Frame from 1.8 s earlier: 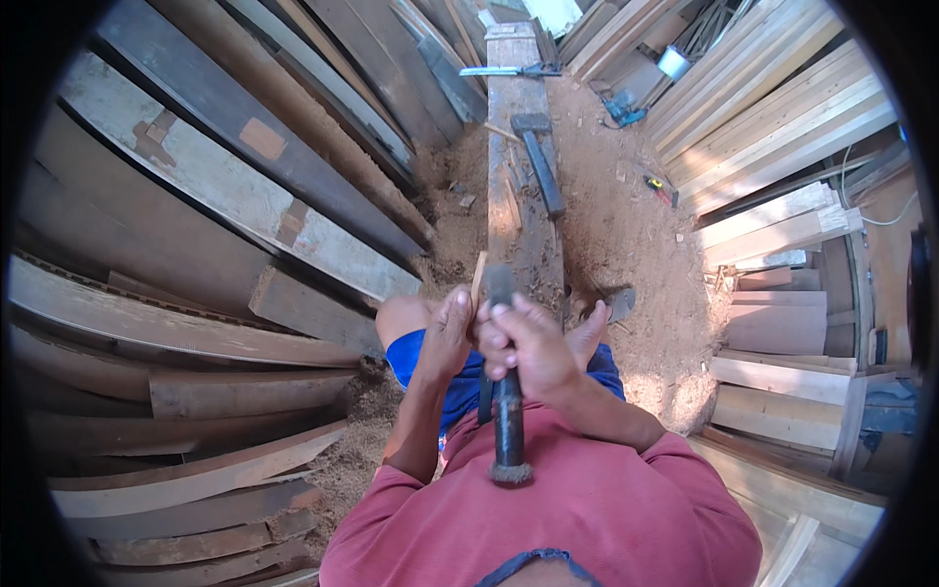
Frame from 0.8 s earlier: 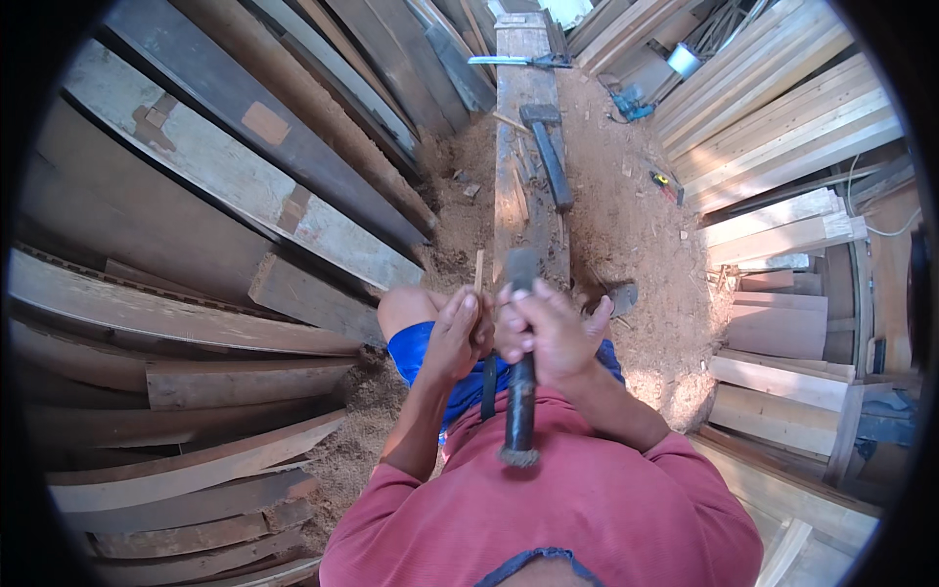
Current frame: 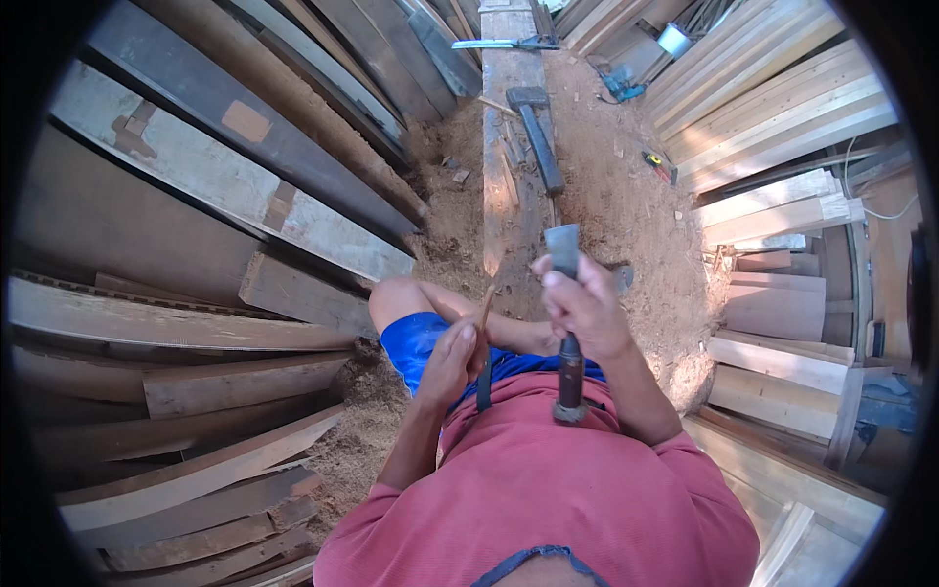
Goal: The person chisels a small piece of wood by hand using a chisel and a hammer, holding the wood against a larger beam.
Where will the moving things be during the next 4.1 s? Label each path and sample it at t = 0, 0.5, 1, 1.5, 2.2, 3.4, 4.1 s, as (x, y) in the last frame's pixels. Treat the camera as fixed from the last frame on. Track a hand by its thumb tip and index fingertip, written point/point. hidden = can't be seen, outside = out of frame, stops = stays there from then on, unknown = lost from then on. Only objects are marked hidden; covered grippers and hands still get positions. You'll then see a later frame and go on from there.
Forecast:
wide chisel with dark handle: (568, 323) (537, 303) (483, 370) (572, 358) (563, 365) (483, 375) (480, 381)
thin wooden stick: (481, 323) (496, 301) (471, 249) (469, 338) (486, 354) (469, 254) (463, 245)
left hand: (471, 327)/(491, 342) (477, 312)/(498, 336) (447, 264)/(470, 279) (456, 343)/(471, 367) (459, 345)/(468, 372) (447, 266)/(470, 292) (437, 265)/(463, 284)
right hand: (549, 273)/(538, 273) (514, 260)/(508, 261) (472, 307)/(458, 312) (582, 294)/(562, 297) (561, 297)/(543, 307) (469, 313)/(459, 322) (463, 324)/(455, 339)

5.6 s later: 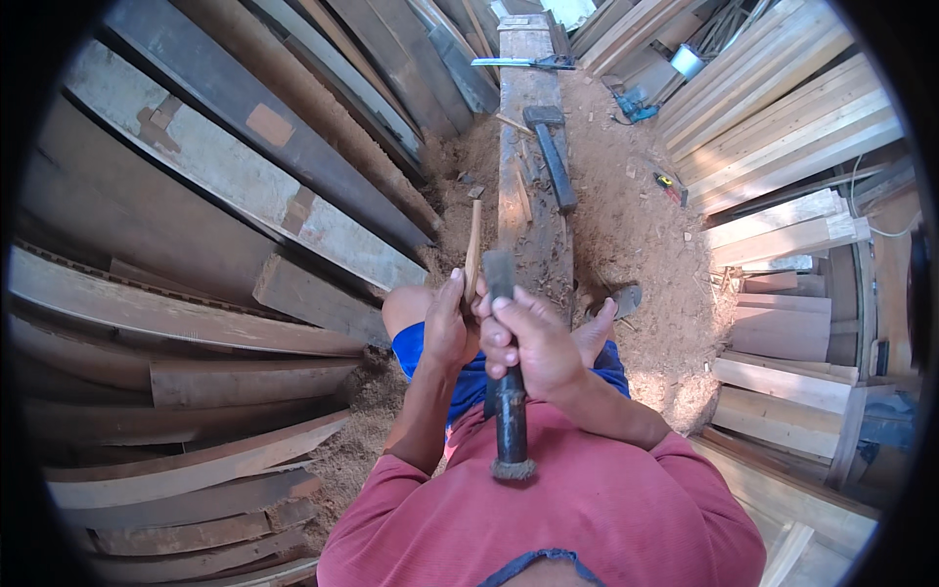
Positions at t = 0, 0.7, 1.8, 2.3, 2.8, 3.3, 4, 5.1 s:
wide chisel with dark handle: (505, 361) (552, 353) (540, 320) (525, 333) (502, 388) (505, 377) (576, 337) (498, 387)
thin wooden stick: (472, 254) (463, 314) (494, 315) (488, 280) (487, 269) (487, 266) (490, 337) (486, 271)
left hand: (453, 273)/(481, 291) (451, 323)/(468, 349) (472, 324)/(486, 358) (471, 289)/(493, 315) (468, 290)/(483, 314) (468, 293)/(477, 309) (476, 357)/(494, 378) (462, 285)/(482, 306)
right hand: (500, 302)/(490, 311) (552, 294)/(541, 302) (524, 283)/(511, 275) (530, 272)/(518, 273) (487, 336)/(478, 346) (500, 308)/(492, 317) (581, 283)/(562, 278) (484, 333)/(473, 342)

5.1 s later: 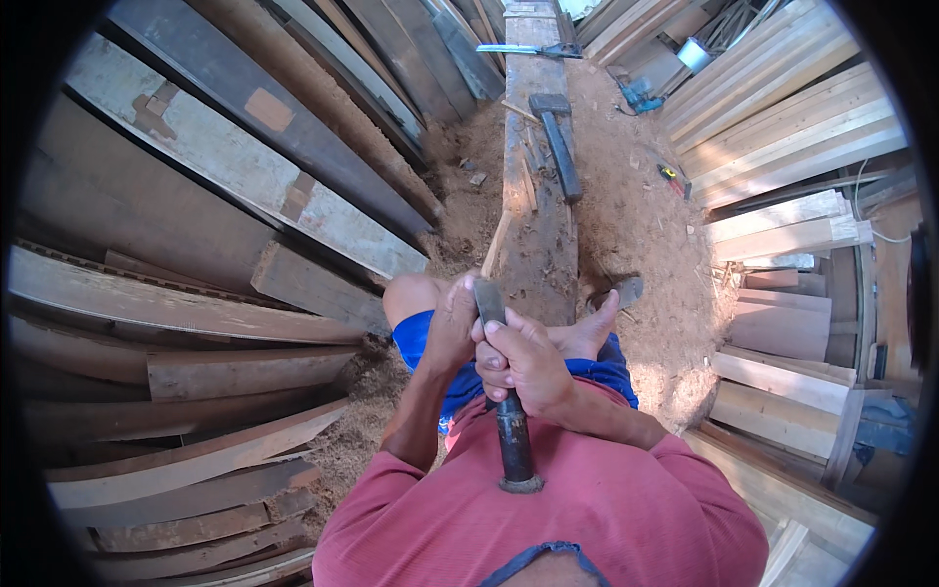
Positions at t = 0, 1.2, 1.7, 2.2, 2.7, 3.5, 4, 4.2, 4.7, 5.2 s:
wide chisel with dark handle: (503, 382) (521, 385) (505, 371) (587, 346) (548, 319) (516, 378) (550, 321) (558, 315) (509, 370) (535, 361)
thin wooden stick: (490, 261) (500, 277) (491, 272) (482, 352) (508, 319) (493, 284) (508, 320) (511, 319) (497, 255) (487, 295)
left hand: (466, 275)/(486, 297) (484, 326)/(495, 336) (475, 299)/(485, 302) (472, 364)/(484, 381) (489, 321)/(514, 343) (478, 325)/(487, 325) (496, 324)/(514, 341) (491, 324)/(513, 347) (472, 272)/(493, 291) (473, 304)/(490, 335)
right hand: (489, 325)/(478, 335) (517, 328)/(505, 340) (493, 308)/(485, 318) (583, 293)/(561, 293) (530, 278)/(513, 276) (511, 318)/(497, 323) (528, 279)/(521, 277) (536, 270)/(525, 275) (503, 303)/(489, 306) (534, 293)/(519, 302)

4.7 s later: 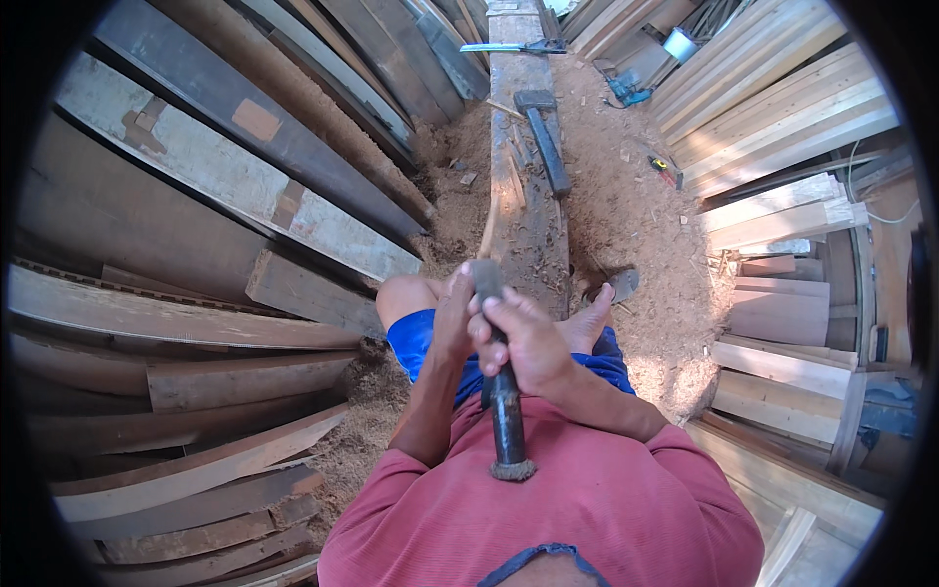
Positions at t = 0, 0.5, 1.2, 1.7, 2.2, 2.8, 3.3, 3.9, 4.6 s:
wide chisel with dark handle: (499, 367) (524, 357) (560, 358) (491, 380) (502, 384) (506, 356) (502, 379) (489, 379) (511, 379)
thin wooden stick: (484, 252) (476, 293) (471, 332) (479, 254) (483, 260) (478, 256) (487, 263) (473, 247) (486, 264)
left hand: (460, 271)/(481, 289) (462, 303)/(480, 333) (455, 348)/(472, 369) (456, 262)/(475, 280) (458, 280)/(485, 295) (463, 272)/(486, 283) (462, 286)/(481, 303) (447, 260)/(468, 278) (470, 291)/(488, 294)
right hand: (490, 301)/(476, 304) (520, 289)/(506, 299) (562, 296)/(546, 306) (475, 322)/(465, 328) (486, 327)/(475, 339) (496, 290)/(485, 298) (486, 322)/(476, 335) (471, 318)/(462, 326) (495, 325)/(484, 337)

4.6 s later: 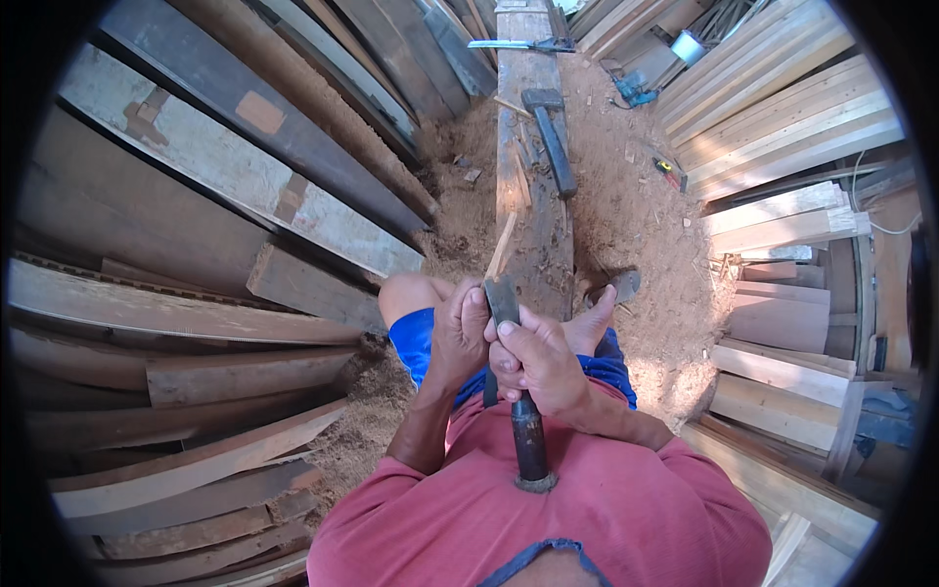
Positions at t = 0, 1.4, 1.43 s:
wide chisel with dark handle: (518, 382) (561, 337) (557, 328)
thin wooden stick: (494, 264) (480, 308) (482, 298)
left hand: (478, 291)/(495, 295) (475, 329)/(490, 344) (473, 320)/(491, 332)
right hand: (504, 327)/(491, 339) (557, 284)/(541, 279) (549, 277)/(534, 271)

